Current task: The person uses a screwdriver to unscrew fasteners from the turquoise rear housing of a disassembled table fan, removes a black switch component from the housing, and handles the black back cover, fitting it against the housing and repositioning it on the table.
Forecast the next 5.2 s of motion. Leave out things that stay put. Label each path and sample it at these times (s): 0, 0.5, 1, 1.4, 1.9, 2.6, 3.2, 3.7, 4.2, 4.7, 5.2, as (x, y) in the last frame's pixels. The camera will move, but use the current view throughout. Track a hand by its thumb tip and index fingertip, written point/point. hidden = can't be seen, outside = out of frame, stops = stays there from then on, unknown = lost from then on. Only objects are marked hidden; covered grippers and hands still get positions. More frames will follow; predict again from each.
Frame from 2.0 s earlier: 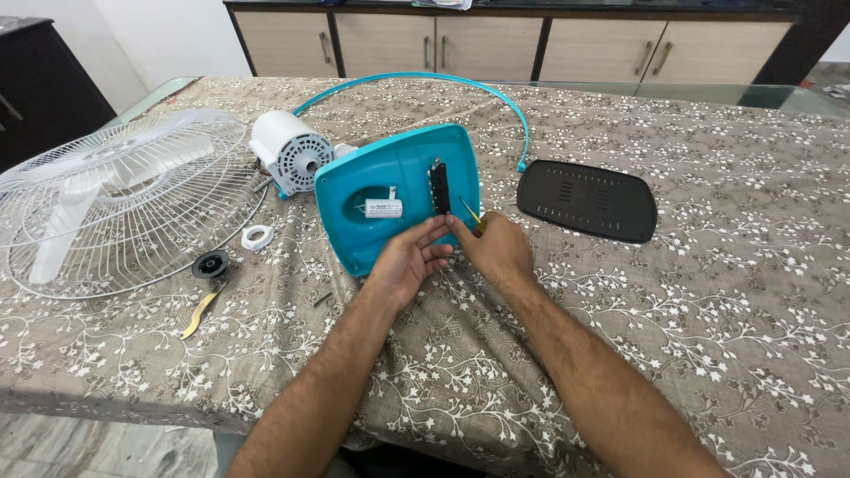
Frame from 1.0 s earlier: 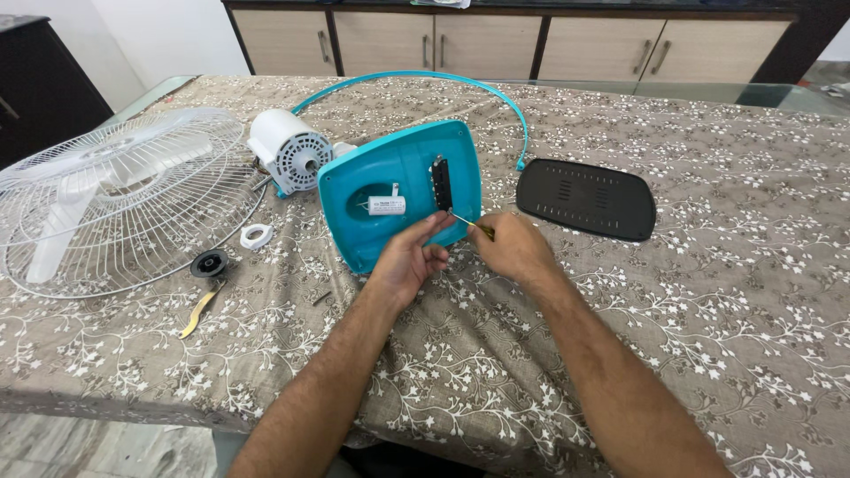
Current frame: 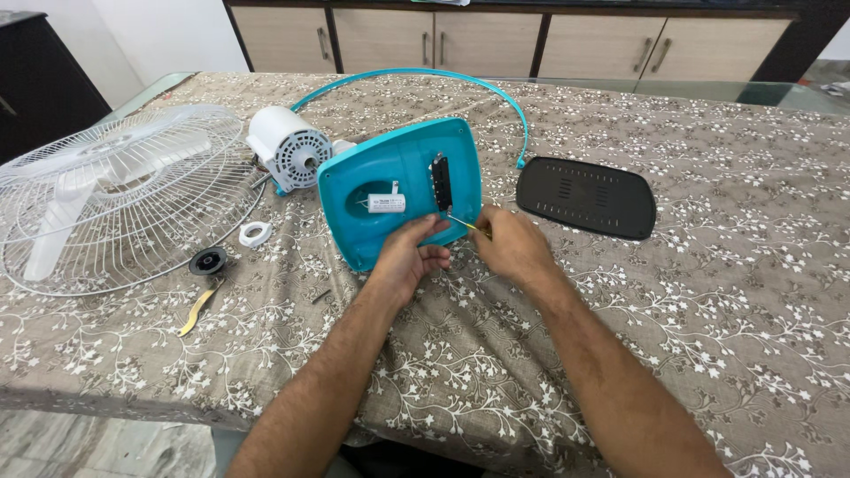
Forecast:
left hand: (430, 218)/(439, 219) (435, 220)/(440, 217) (440, 223)/(439, 210) (439, 222)/(440, 211) (439, 223)/(439, 211) (440, 223)/(440, 211) (441, 225)/(438, 211) (443, 226)/(437, 211) (443, 225)/(439, 216) (421, 170)/(392, 120) (411, 175)/(386, 123)
right hand: (474, 235)/(482, 230) (475, 225)/(480, 232) (472, 227)/(487, 221) (476, 225)/(481, 230) (476, 231)/(484, 226) (476, 226)/(483, 231) (471, 220)/(485, 227) (468, 220)/(482, 225) (472, 228)/(477, 227) (479, 217)/(486, 224) (476, 223)/(485, 221)

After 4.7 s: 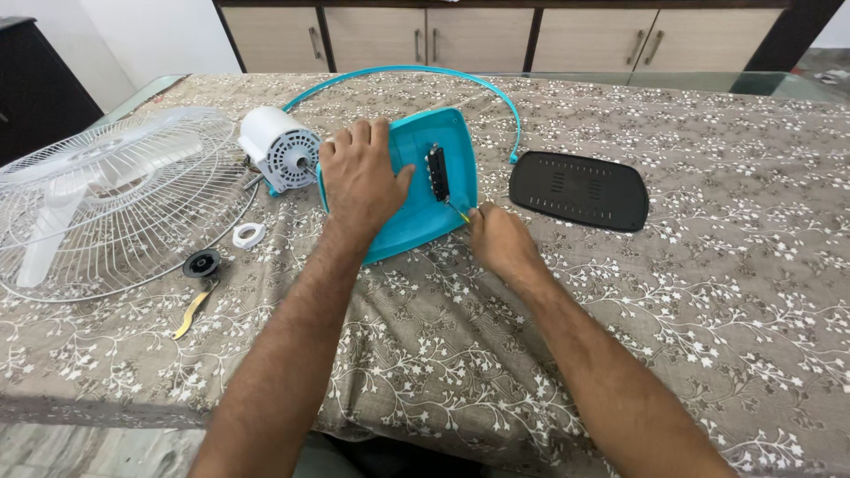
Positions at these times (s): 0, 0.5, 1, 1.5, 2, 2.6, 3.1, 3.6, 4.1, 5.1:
left hand: (410, 170)/(379, 121) (400, 176)/(373, 124) (398, 176)/(370, 126) (397, 176)/(369, 125) (398, 178)/(372, 126) (398, 179)/(370, 125) (398, 179)/(370, 123) (395, 183)/(372, 127) (396, 181)/(370, 124) (385, 162)/(361, 134)
right hand: (469, 216)/(476, 223) (466, 222)/(475, 219) (463, 221)/(467, 226) (465, 215)/(467, 227) (461, 218)/(462, 227) (468, 211)/(463, 225) (462, 220)/(468, 221) (459, 212)/(468, 217) (459, 220)/(462, 215) (455, 220)/(454, 214)

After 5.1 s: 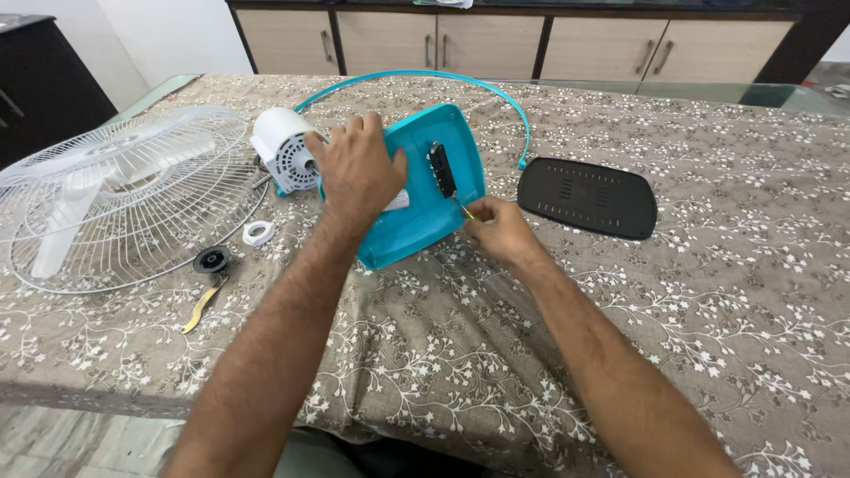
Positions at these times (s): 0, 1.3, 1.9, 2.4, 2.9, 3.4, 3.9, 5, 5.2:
yellow-handled screwdriver: (469, 214) (471, 211) (480, 225) (502, 211) (525, 188) (518, 191) (513, 186) (592, 194) (606, 197)
black vented cover plate: (587, 198) (587, 198) (587, 198) (587, 198) (587, 198) (585, 187) (582, 197) (536, 220) (542, 220)
left hand: (396, 159)/(372, 130) (451, 170)/(429, 111) (432, 153)/(413, 102) (358, 197)/(342, 181) (342, 197)/(327, 186) (351, 204)/(337, 192) stops
right hand: (464, 218)/(463, 212) (471, 217)/(473, 213) (474, 227)/(475, 225) (489, 212)/(504, 205) (520, 198)/(532, 188) (508, 203)/(528, 193) (514, 196)/(525, 197) (575, 207)/(605, 204) (600, 217)/(612, 211)

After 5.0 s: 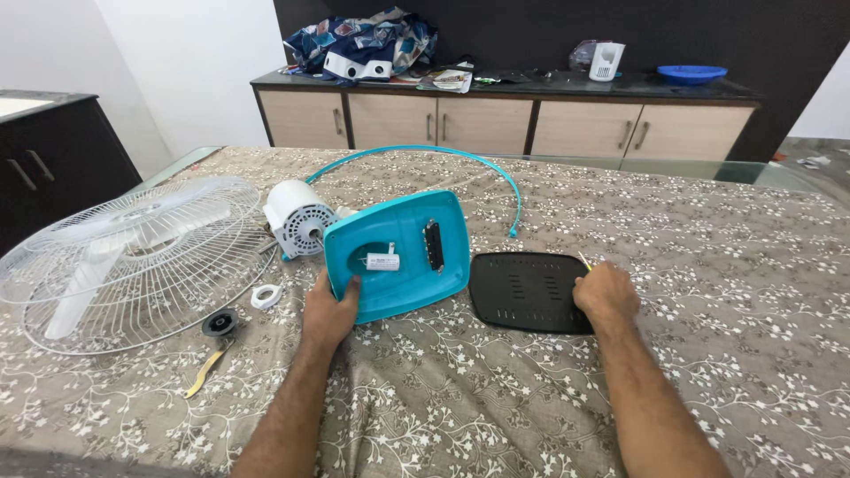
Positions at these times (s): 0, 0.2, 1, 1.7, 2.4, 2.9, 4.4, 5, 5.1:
yellow-handled screwdriver: (588, 267) (602, 270) (685, 217) (540, 258) (572, 253) (582, 256) (512, 246) (601, 259) (604, 257)
black vented cover plate: (535, 292) (541, 291) (586, 192) (409, 273) (499, 231) (512, 237) (426, 239) (545, 208) (550, 213)
left hand: (357, 277)/(344, 265) (358, 276)/(346, 265) (353, 269)/(313, 243) (350, 270)/(337, 247) (343, 282)/(324, 256) (324, 295)/(322, 285) (341, 262)/(327, 233) stops
right hand: (572, 279)/(601, 276) (597, 289)/(609, 284) (649, 211)/(657, 191) (514, 270)/(502, 247) (546, 251)/(547, 248) (559, 256)/(559, 246) (487, 243)/(485, 239) (585, 257)/(580, 250) (586, 259)/(587, 255)

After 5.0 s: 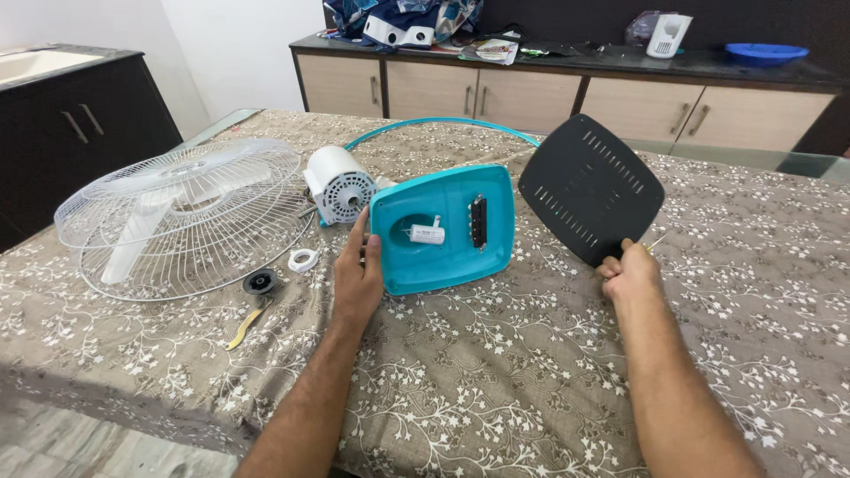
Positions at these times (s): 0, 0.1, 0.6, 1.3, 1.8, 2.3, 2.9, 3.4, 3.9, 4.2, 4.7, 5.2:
yellow-handled screwdriver: (647, 248) (650, 247) (652, 244) (548, 227) (459, 240) (455, 234) (447, 225) (450, 228) (449, 224) (449, 227) (461, 226) (522, 257)
black vented cover plate: (591, 190) (595, 195) (582, 196) (582, 243) stops
left hand: (376, 236)/(364, 205) (375, 235)/(362, 205) (376, 237)/(364, 210) (437, 238)/(426, 168) (432, 246)/(426, 166) (423, 211)/(425, 174) (428, 219)/(430, 173) (432, 233)/(429, 177) (435, 232)/(430, 179) (436, 230)/(428, 179) (435, 227)/(426, 176) (494, 223)/(474, 155)
right hand: (629, 245)/(624, 237) (629, 248)/(631, 243) (631, 243)/(626, 237) (535, 227)/(537, 217) (454, 243)/(460, 248) (459, 230)/(458, 256) (465, 249)/(467, 251) (455, 235)/(452, 255) (463, 233)/(466, 229) (455, 233)/(466, 233) (459, 231)/(469, 235) (514, 263)/(517, 255)

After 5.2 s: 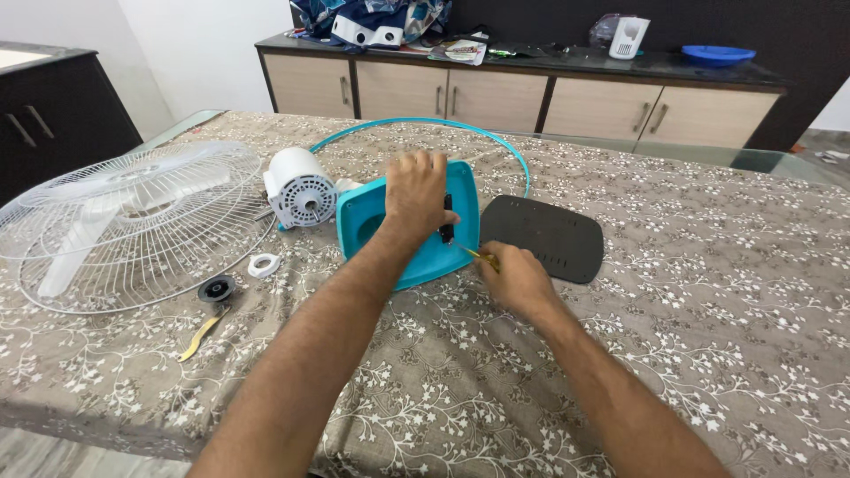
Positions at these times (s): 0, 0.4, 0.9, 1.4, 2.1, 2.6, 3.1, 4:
turquoise fan housing: (409, 226) (395, 230) (378, 264) stops
yellow-handled screwdriver: (485, 259) (477, 260) (469, 308) (458, 299) (456, 299) (458, 297) (454, 296) (447, 290)
left hand: (457, 226)/(434, 158) (443, 224)/(417, 157) (428, 264)/(422, 192) (431, 262)/(420, 194) (433, 260)/(418, 195) stops
right hand: (477, 265)/(480, 257) (470, 267)/(475, 255) (466, 314)/(470, 302) (460, 309)/(460, 295) (457, 310)/(460, 298) (457, 310)/(461, 301) (456, 306)/(459, 297) (452, 295)/(449, 312)

